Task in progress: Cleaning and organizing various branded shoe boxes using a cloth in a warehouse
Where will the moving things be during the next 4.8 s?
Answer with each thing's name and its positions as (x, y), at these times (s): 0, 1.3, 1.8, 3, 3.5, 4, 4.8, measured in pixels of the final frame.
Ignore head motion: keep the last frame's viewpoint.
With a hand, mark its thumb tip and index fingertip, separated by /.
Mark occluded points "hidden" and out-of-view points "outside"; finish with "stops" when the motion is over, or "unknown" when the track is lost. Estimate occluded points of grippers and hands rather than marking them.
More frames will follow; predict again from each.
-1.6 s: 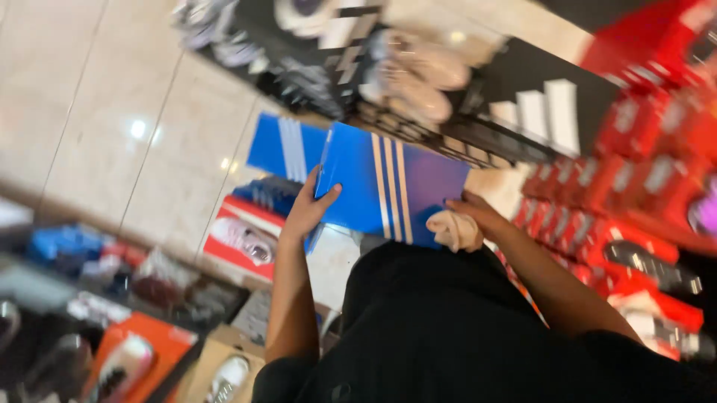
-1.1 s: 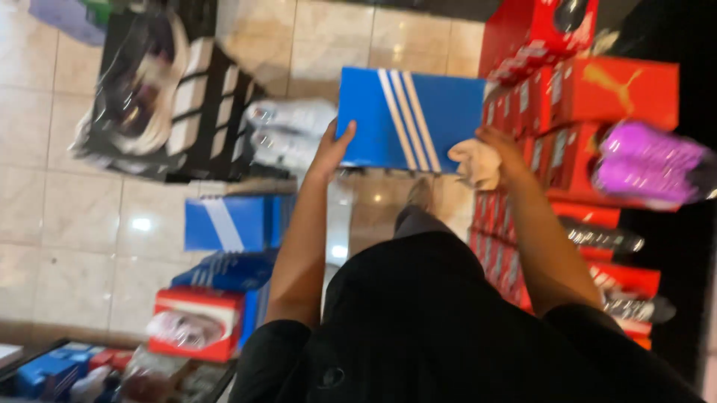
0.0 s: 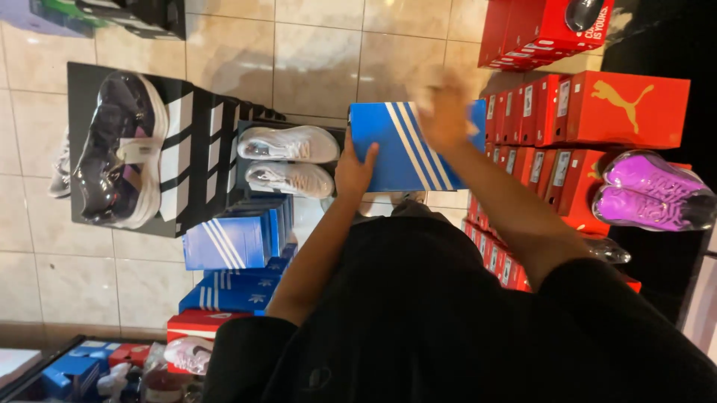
cream cleaning cloth: (439, 90) (384, 144) (446, 144) (444, 188) (379, 219) (350, 121) (350, 105)
left hand: (370, 141)/(348, 127) (357, 141)/(348, 124) (361, 140)/(345, 125) (369, 138)/(353, 123) (361, 144)/(348, 122) (352, 118)/(344, 111) (352, 108)/(351, 106)
right hand: (421, 105)/(423, 86) (382, 168)/(372, 145) (435, 184)/(430, 158) (415, 198)/(421, 199) (381, 193)/(373, 197) (442, 157)/(489, 124) (442, 149)/(489, 122)

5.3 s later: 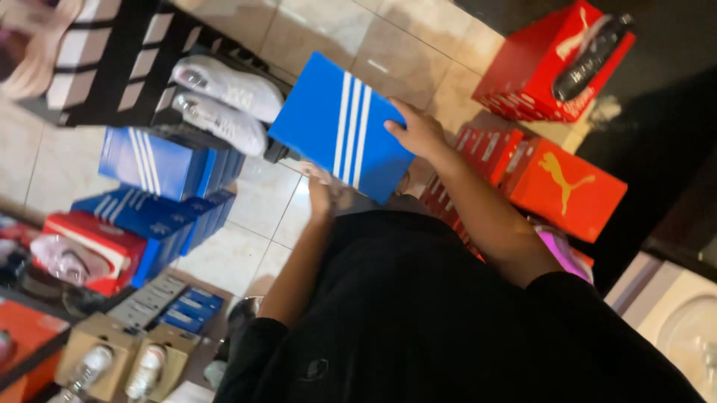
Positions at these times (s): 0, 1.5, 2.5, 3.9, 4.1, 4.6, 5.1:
blue shoe box with white stripes: (345, 127) (393, 111) (361, 126) (418, 74) (470, 54) (518, 113) (495, 59)
cream cleaning cloth: (322, 176) (385, 30) (300, 171) (330, 141) (373, 110) (382, 107) (398, 128)
left hand: (315, 170)/(321, 163) (418, 53)/(417, 31) (295, 164)/(306, 162) (345, 89)/(347, 68) (413, 68)/(395, 41) (414, 69)/(424, 94) (418, 87)/(421, 103)
right hand: (387, 126)/(391, 102) (509, 83)/(477, 79) (466, 169)/(433, 119) (465, 112)/(454, 101) (504, 101)/(495, 91) (578, 73)/(530, 65) (644, 49)/(649, 47)

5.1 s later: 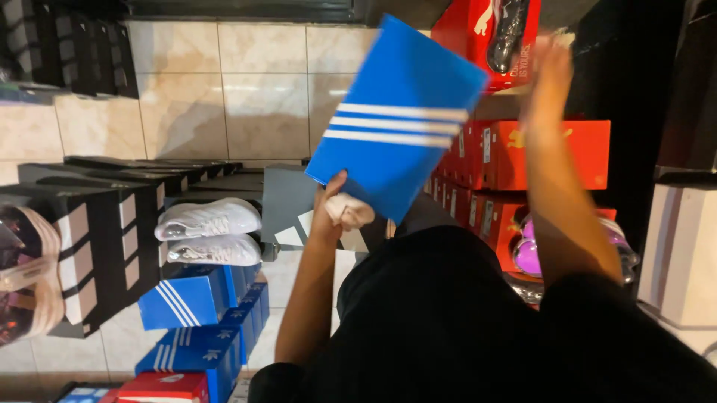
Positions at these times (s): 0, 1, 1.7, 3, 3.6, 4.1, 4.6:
blue shoe box with white stripes: (397, 121) (404, 65) (411, 94) (398, 66) stops
blue shoe box with white stripes: (179, 302) (179, 302) (179, 302) (179, 302) (179, 302) (167, 298) (194, 296)
cream cleaning cloth: (348, 210) (377, 105) (401, 115) (343, 267) (316, 308) (248, 305) (237, 298)
left hand: (345, 173)/(359, 175) (387, 82)/(376, 77) (392, 97)/(386, 89) (316, 256)/(324, 245) (290, 320)/(287, 315) (181, 295)/(165, 298) (177, 294)/(178, 295)
right hand: (520, 56)/(524, 49) (417, 92)/(419, 97) (422, 93)/(417, 102) (334, 290)/(337, 233) (311, 313)/(297, 291) (232, 301)/(238, 275) (220, 290)/(230, 288)

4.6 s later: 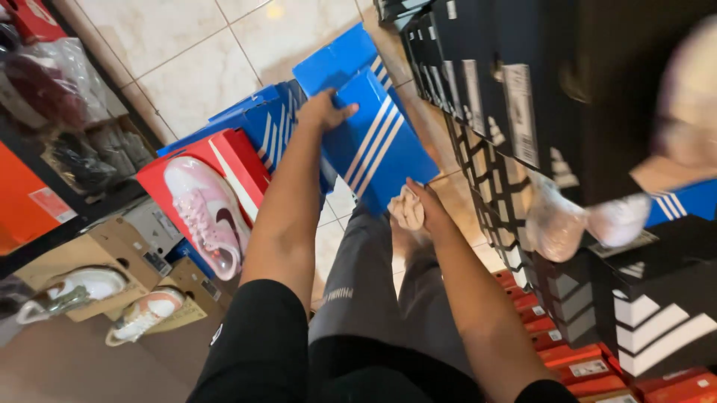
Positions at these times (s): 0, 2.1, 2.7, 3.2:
blue shoe box with white stripes: (375, 143) (680, 384) (688, 393) (690, 392)
cream cleaning cloth: (407, 208) outside (661, 285) (707, 370)
left hand: (357, 107)/(334, 95) (681, 321)/(687, 278) (679, 334)/(688, 286) (692, 334)/(686, 280)
right hand: (404, 178)/(409, 187) (682, 382)/outside (685, 272)/(661, 269) outside/(711, 349)

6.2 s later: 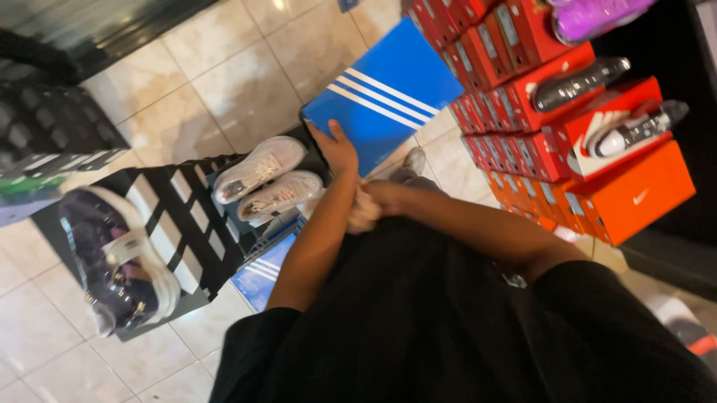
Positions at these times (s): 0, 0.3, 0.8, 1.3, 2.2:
cream cleaning cloth: (356, 209) (370, 149) (343, 160) (348, 158) (381, 97)
left hand: (333, 119)/(308, 119) (351, 142)/(316, 124) (343, 145)/(327, 140) (344, 144)/(339, 147) (411, 100)/(399, 78)
right hand: (355, 195)/(352, 199) (376, 136)/(374, 148) (408, 81)/(408, 17) (412, 82)/(412, 23) (405, 80)/(412, 15)

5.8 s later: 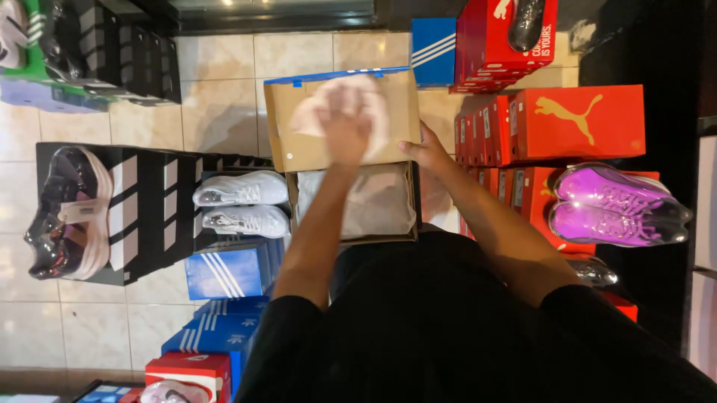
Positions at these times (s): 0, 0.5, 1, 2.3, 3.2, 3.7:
blue shoe box with white stripes: (347, 166) (356, 168) (354, 213) (359, 208) (359, 206) (371, 209)
cream cleaning cloth: (342, 114) (352, 128) (277, 299) (421, 192) (432, 261) (427, 247)
left hand: (357, 113)/(354, 96) (343, 136)/(346, 123) (271, 280)/(271, 285) (308, 224)/(294, 205) (310, 225)/(297, 208) (329, 228)/(316, 209)
right hand: (399, 147)/(402, 120) (407, 148)/(410, 123) (433, 194)/(416, 188) (415, 194)/(420, 178) (430, 249)/(404, 234) (419, 223)/(437, 193)

